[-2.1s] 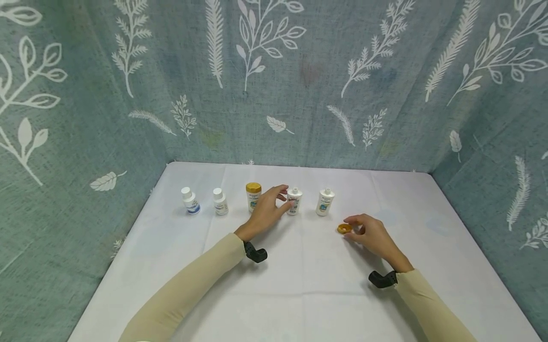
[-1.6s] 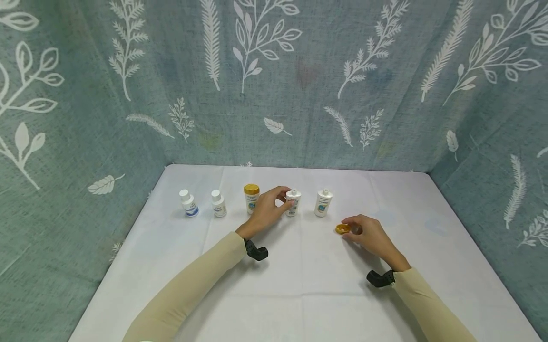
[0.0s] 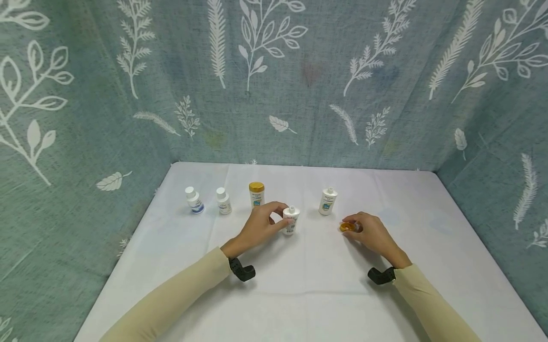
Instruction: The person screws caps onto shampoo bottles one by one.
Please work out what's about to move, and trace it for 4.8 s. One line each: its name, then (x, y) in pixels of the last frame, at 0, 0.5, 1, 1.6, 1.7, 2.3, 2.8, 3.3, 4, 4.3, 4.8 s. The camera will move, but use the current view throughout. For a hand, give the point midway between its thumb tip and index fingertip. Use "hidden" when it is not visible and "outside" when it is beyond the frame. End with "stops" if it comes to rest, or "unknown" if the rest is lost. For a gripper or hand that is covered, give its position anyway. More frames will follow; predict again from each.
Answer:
small white shampoo bottle: (290, 221) (288, 230) stops
yellow bottle cap: (347, 226) (344, 227) (342, 226) (335, 223) (334, 222) (326, 216) (319, 211) (306, 212) (290, 219) stops
left hand: (281, 214) (280, 224) (280, 226) stops
right hand: (333, 227) (332, 228) (329, 228) (321, 224) (320, 224) (312, 218) (305, 213) (292, 214) (279, 219) stops

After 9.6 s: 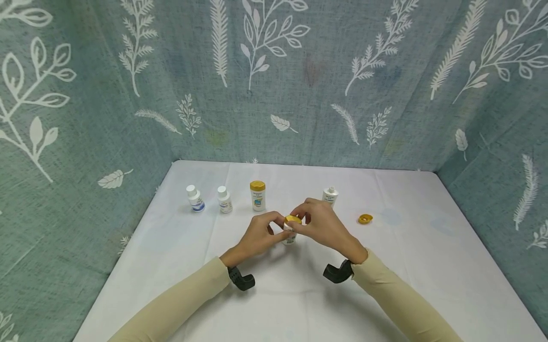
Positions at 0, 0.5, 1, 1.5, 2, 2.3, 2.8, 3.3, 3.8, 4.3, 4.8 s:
right hand: (280, 221) (277, 223) (282, 224) (281, 228) (280, 229) (280, 226) (280, 225) (281, 226) (279, 225) (288, 225) (287, 230)

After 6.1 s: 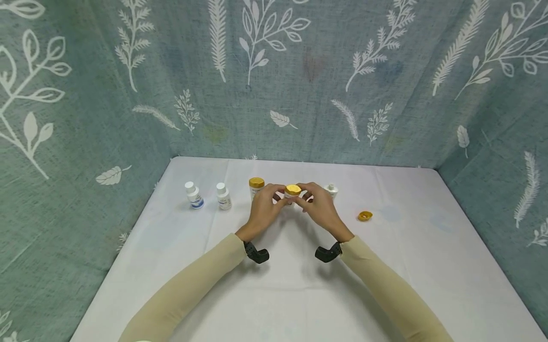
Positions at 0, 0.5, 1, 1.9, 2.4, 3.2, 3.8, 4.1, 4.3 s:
small white shampoo bottle: (331, 192) (331, 192) (331, 192) (331, 192) (331, 192) (332, 197) (331, 198) (326, 204) (322, 209)
left hand: (280, 194) (276, 190) (275, 196) (285, 207) (306, 203) (319, 193) (319, 194) (314, 200) (309, 205)
right hand: (283, 192) (281, 187) (281, 186) (305, 187) (329, 191) (325, 192) (323, 191) (319, 197) (315, 202)

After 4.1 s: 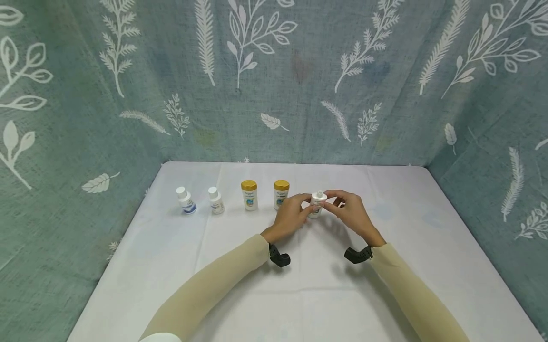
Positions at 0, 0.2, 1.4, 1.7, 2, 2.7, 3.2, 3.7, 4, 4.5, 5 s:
small white shampoo bottle: (316, 205) (312, 210) (279, 239) stops
yellow bottle cap: (357, 215) (357, 215) (357, 215) (357, 215) (357, 215) (357, 215) (357, 215) (357, 215) (356, 215) (349, 215) (337, 215)
left hand: (306, 201) (302, 206) (270, 237) stops
right hand: (311, 198) (307, 204) (273, 234) (273, 233) (283, 228) (330, 212) (342, 212) (346, 215) (345, 216) (338, 216) (325, 217)

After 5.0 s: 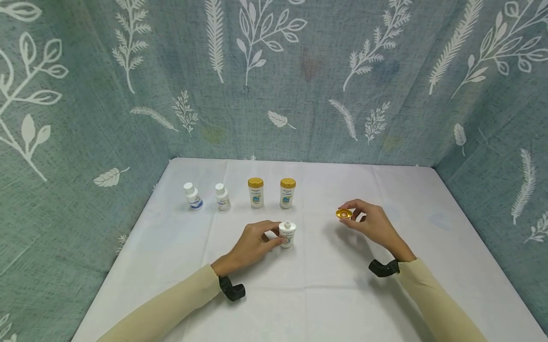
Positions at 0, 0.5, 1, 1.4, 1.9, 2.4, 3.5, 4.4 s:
yellow bottle cap: (344, 214) (335, 216) (329, 216) (325, 218) (321, 213) (311, 214) (289, 223) (288, 223)
right hand: (331, 216) (320, 218) (314, 218) (313, 220) (308, 214) (300, 216) (278, 224) (277, 226)

